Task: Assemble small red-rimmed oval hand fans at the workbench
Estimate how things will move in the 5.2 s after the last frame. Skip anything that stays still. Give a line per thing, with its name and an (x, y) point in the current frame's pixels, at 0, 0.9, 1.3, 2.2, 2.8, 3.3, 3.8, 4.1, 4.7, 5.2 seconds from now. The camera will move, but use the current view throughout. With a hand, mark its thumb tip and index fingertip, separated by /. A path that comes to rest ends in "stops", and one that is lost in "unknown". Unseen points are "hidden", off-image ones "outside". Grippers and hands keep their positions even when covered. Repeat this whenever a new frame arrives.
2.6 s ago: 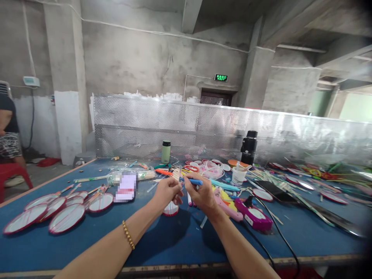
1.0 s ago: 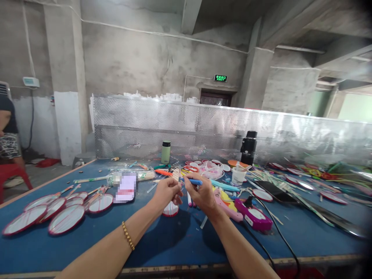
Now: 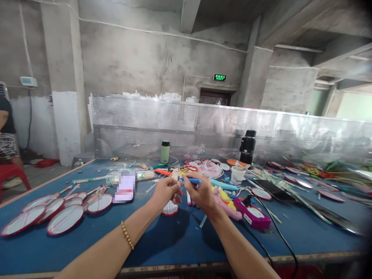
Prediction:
blue marker pen: (194, 181) (194, 181) (194, 181) (193, 182) (192, 181) (193, 182) (201, 176) (208, 172) (198, 194) hidden
flat wooden fan handle: (178, 176) (179, 176) (178, 176) (178, 176) (178, 176) (178, 176) (177, 177) (177, 176) (176, 174) (173, 169)
left hand: (182, 186)/(179, 188) (183, 186)/(179, 188) (182, 187)/(179, 188) (183, 186)/(179, 187) (181, 187)/(179, 188) (182, 186)/(179, 188) (182, 185)/(178, 188) (181, 185)/(178, 188) (180, 183)/(176, 185) (178, 179)/(175, 181)
right hand: (186, 179)/(184, 181) (186, 179)/(183, 182) (185, 180)/(183, 183) (185, 180)/(183, 183) (184, 180)/(182, 182) (185, 180)/(182, 183) (194, 172)/(189, 170) (206, 171)/(199, 166) (200, 193)/(199, 195) (203, 199)/(198, 199)

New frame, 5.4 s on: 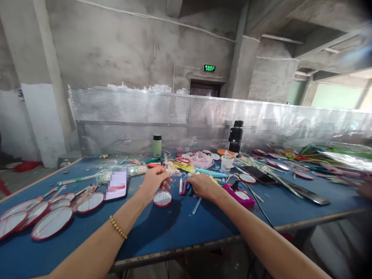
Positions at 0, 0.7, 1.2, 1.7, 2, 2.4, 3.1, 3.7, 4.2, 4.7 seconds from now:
flat wooden fan handle: (166, 164) (171, 169) (172, 171) (174, 173) (175, 177) (173, 182) (178, 192) (169, 199) stops
small red-rimmed oval fan head: (163, 199) (163, 199) (163, 199) (163, 199) (163, 199) (163, 199) (163, 199) (154, 200) stops
left hand: (172, 173)/(169, 176) (178, 176)/(173, 180) (177, 177)/(174, 185) (177, 180)/(175, 187) (174, 178)/(173, 183) (165, 163)/(166, 166) (168, 214)/(167, 196) (160, 212)/(162, 196) (171, 229)/(172, 217) (177, 233)/(177, 214)
right hand: (195, 187)/(190, 187) (176, 174)/(174, 180) (175, 176)/(174, 180) (175, 176)/(177, 182) (176, 177)/(177, 183) (174, 182)/(175, 187) (181, 199)/(184, 204) (174, 205)/(175, 207) (180, 192)/(182, 196) (228, 207)/(229, 214)

